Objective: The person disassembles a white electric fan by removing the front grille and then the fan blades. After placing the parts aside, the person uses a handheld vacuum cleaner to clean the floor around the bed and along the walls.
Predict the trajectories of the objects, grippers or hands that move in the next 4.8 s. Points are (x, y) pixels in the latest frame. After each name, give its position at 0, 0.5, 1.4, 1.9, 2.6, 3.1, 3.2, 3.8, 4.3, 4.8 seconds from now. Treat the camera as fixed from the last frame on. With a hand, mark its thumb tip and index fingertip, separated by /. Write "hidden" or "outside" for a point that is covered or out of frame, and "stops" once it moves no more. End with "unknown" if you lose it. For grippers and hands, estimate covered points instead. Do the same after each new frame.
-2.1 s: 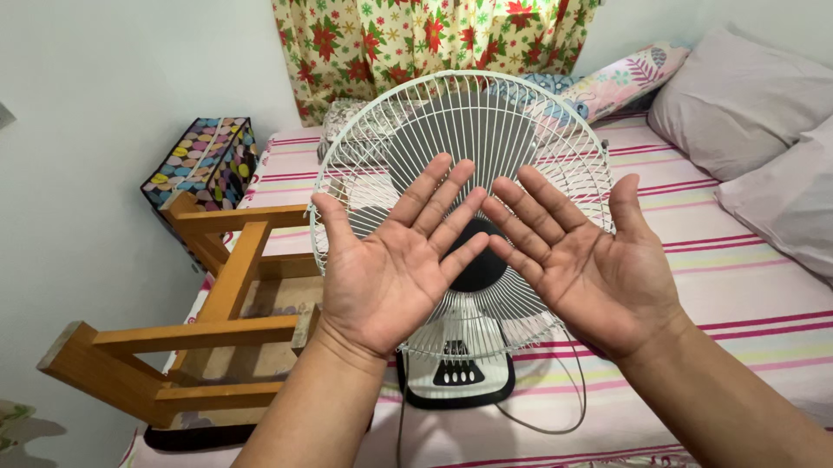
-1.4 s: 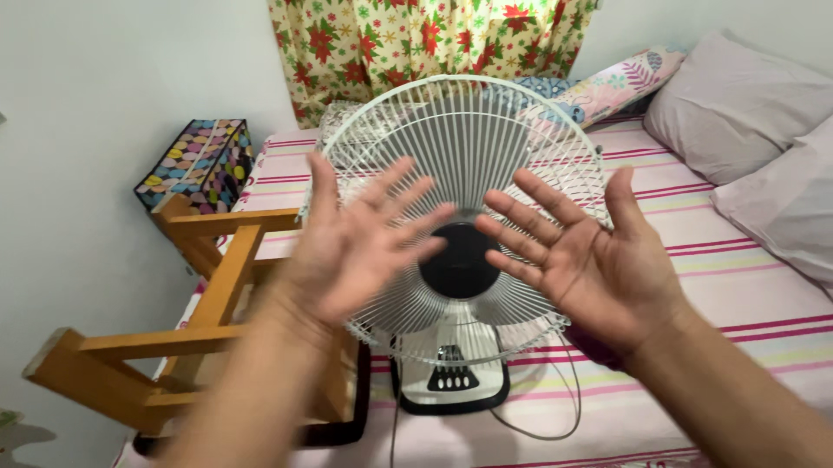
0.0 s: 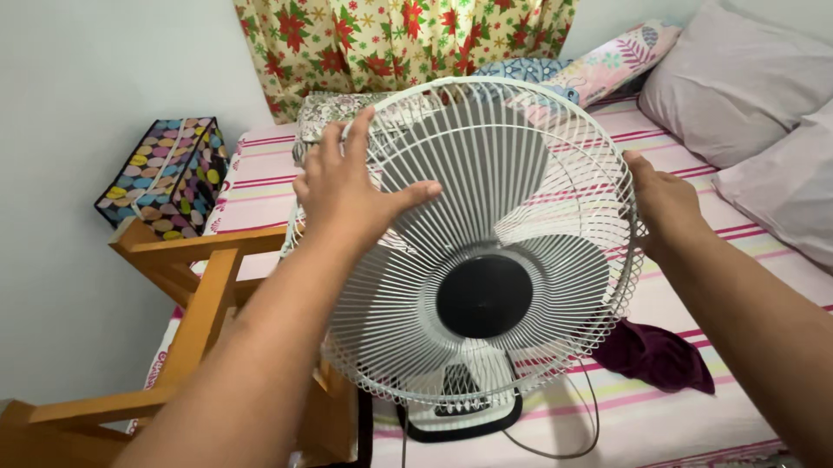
left hand: (440, 195)/(365, 109) (438, 200)/(363, 115) (260, 261)/(284, 263) (267, 233)/(284, 257) (271, 243)/(276, 277) (270, 233)/(271, 263) (268, 234)/(271, 264) (302, 296)/(286, 308) (324, 305)/(300, 316) (313, 328)/(317, 340)
right hand: (630, 152)/(620, 178) (630, 150)/(626, 184) (548, 151)/(584, 121) (541, 168)/(576, 127) (559, 164)/(588, 122) (555, 173)/(591, 124) (561, 176)/(593, 129) (584, 342)/(566, 343) (581, 345)/(568, 349) (594, 342)/(579, 346)

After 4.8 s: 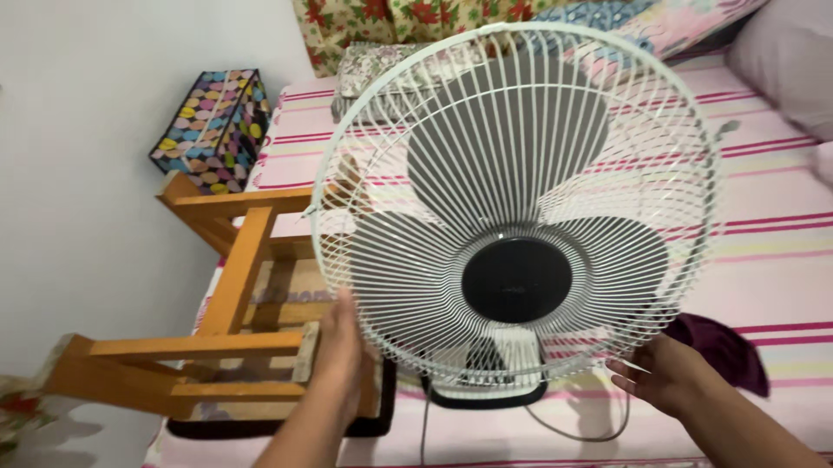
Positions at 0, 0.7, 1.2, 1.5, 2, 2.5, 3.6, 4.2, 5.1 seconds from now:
white wire front grille: (515, 237) (505, 243) (510, 243) (512, 242) (508, 231) (509, 233) (482, 240) (301, 282) (92, 312)
left hand: (341, 292)/(345, 304) (374, 361)/(390, 366) (374, 353)/(419, 376) (318, 301)/(341, 287) (317, 261)/(338, 262) (315, 254)/(333, 270) (251, 286)/(289, 263) outside outside
right hand: (642, 334)/(624, 337) (717, 259)/(677, 278) (716, 265)/(681, 280) (715, 269)/(689, 271) (714, 271)/(693, 271) (712, 259)/(684, 259) (722, 255)/(692, 268) (591, 291)/(545, 316) (265, 214)/(281, 213)

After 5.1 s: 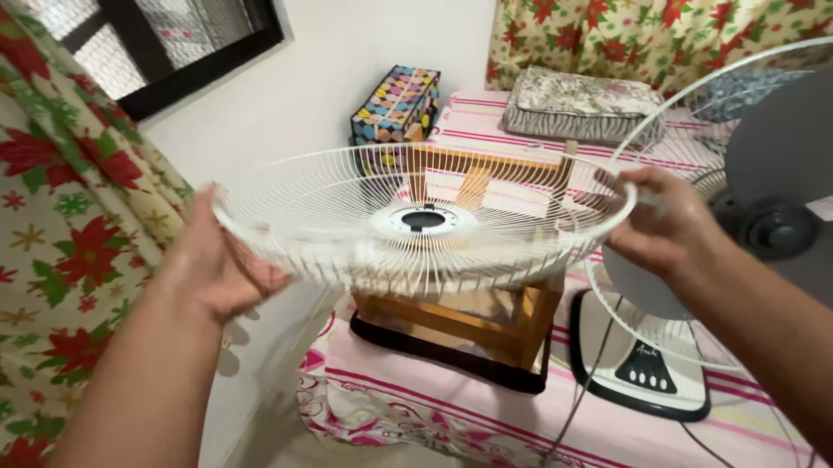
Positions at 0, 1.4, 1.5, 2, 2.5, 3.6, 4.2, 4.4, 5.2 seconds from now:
white wire front grille: (423, 221) (414, 204) (421, 206) (417, 219) stops
gray three-blade fan propeller: (768, 224) (768, 224) (768, 224) (768, 224) (794, 239) (817, 240) (802, 250) stops
black round blade cap: (785, 231) (785, 231) (785, 231) (785, 231) (787, 253) (815, 264) (817, 254) (825, 244) (822, 248)
left hand: (215, 190)/(289, 202) (365, 257)/(353, 246) (378, 244)/(386, 247) (671, 266)/(634, 244) (748, 186)/(723, 187) (744, 207)/(730, 221) (718, 212)/(717, 215) stops
right hand: (625, 173)/(608, 180) (632, 355)/(615, 365) (670, 379)/(651, 391) outside/(798, 307) (813, 243)/(776, 277) (825, 253)/(798, 306) outside (824, 256)/outside outside/(832, 289)

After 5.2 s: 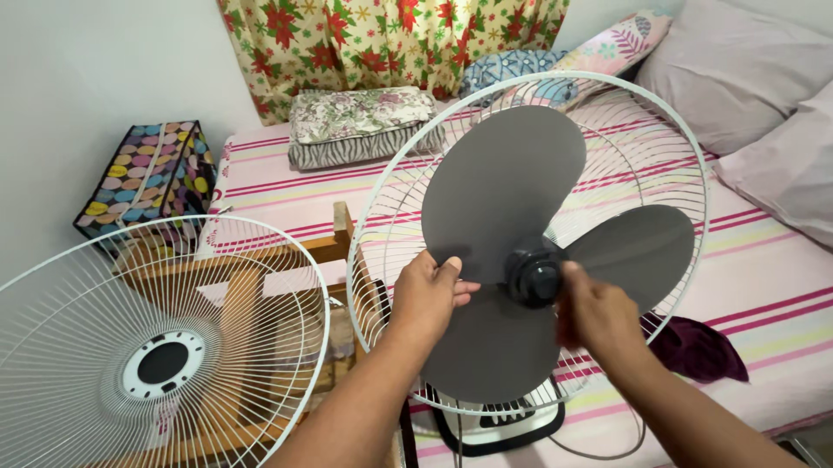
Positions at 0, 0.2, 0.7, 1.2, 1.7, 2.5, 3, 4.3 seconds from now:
black round blade cap: (540, 279) (539, 276) (540, 280) (547, 288) (489, 335) (247, 358) stops
left hand: (456, 258)/(460, 259) (454, 258)/(459, 256) (456, 259)/(460, 256) (456, 261)/(459, 261) (483, 289)/(495, 308) (344, 320)/(332, 299) (510, 322)/(460, 269) (531, 278)/(483, 264)
right hand: (551, 273)/(565, 302) (535, 293)/(569, 304) (543, 283)/(572, 299) (559, 278)/(549, 320) (489, 323)/(505, 350) (575, 300)/(589, 306) (554, 285)/(559, 230) (537, 271)/(562, 258)

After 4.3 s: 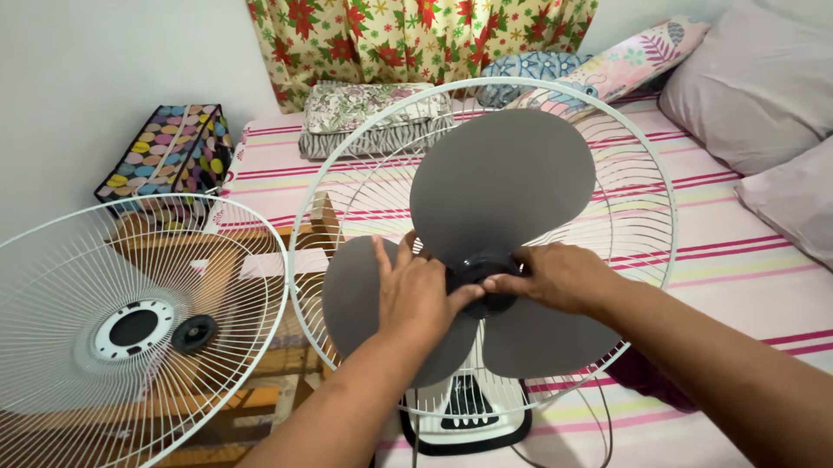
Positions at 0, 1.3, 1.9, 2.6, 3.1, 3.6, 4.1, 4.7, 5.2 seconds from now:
gray three-blade fan propeller: (484, 282) (495, 326) (370, 253) (122, 242) (141, 306) (136, 317) stops
white fan body with rear grille: (475, 331) (475, 331) (475, 331) (475, 331) (475, 331) (475, 331) (470, 273) stops
left hand: (481, 294)/(438, 274) (476, 333)/(444, 313) (230, 341)/(146, 351) (40, 393)/(60, 368) (106, 387)/(113, 376) (125, 381)/(65, 369) (328, 293)/(310, 266) (323, 302)/(323, 279) (327, 302)/(327, 276)
right hand: (490, 286)/(524, 276) (500, 345)/(534, 313) (379, 297)/(403, 301) (267, 301)/(290, 306) (405, 379)/(399, 406) (519, 275)/(501, 307) (485, 245)/(457, 281) (483, 246)/(472, 280) (473, 251)/(502, 293)

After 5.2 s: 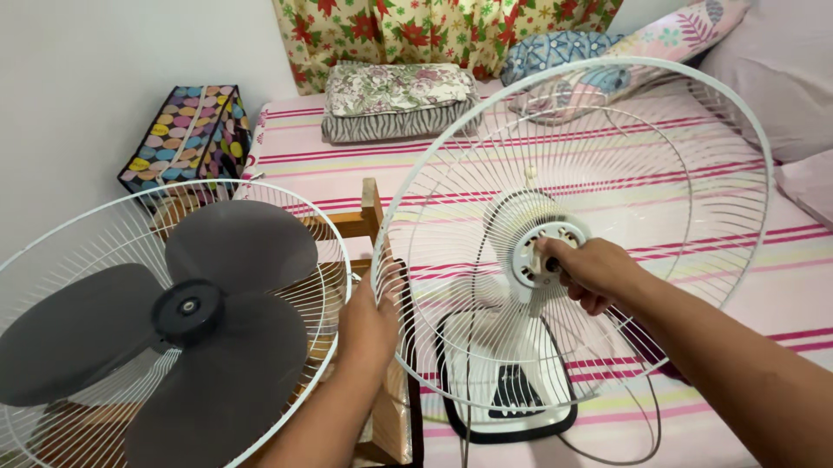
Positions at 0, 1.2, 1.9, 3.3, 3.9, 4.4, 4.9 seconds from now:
left hand: (390, 296)/(388, 268) (385, 293)/(383, 273) (381, 291)/(384, 268) (402, 213)/(410, 226) (398, 215)/(410, 227) (400, 219)/(414, 230) (409, 222)/(416, 226)
right hand: (541, 243)/(571, 287) (528, 266)/(570, 296) (553, 236)/(535, 264) (551, 240)/(567, 281) (563, 234)/(531, 266) (562, 232)/(521, 268) (570, 248)/(550, 301)

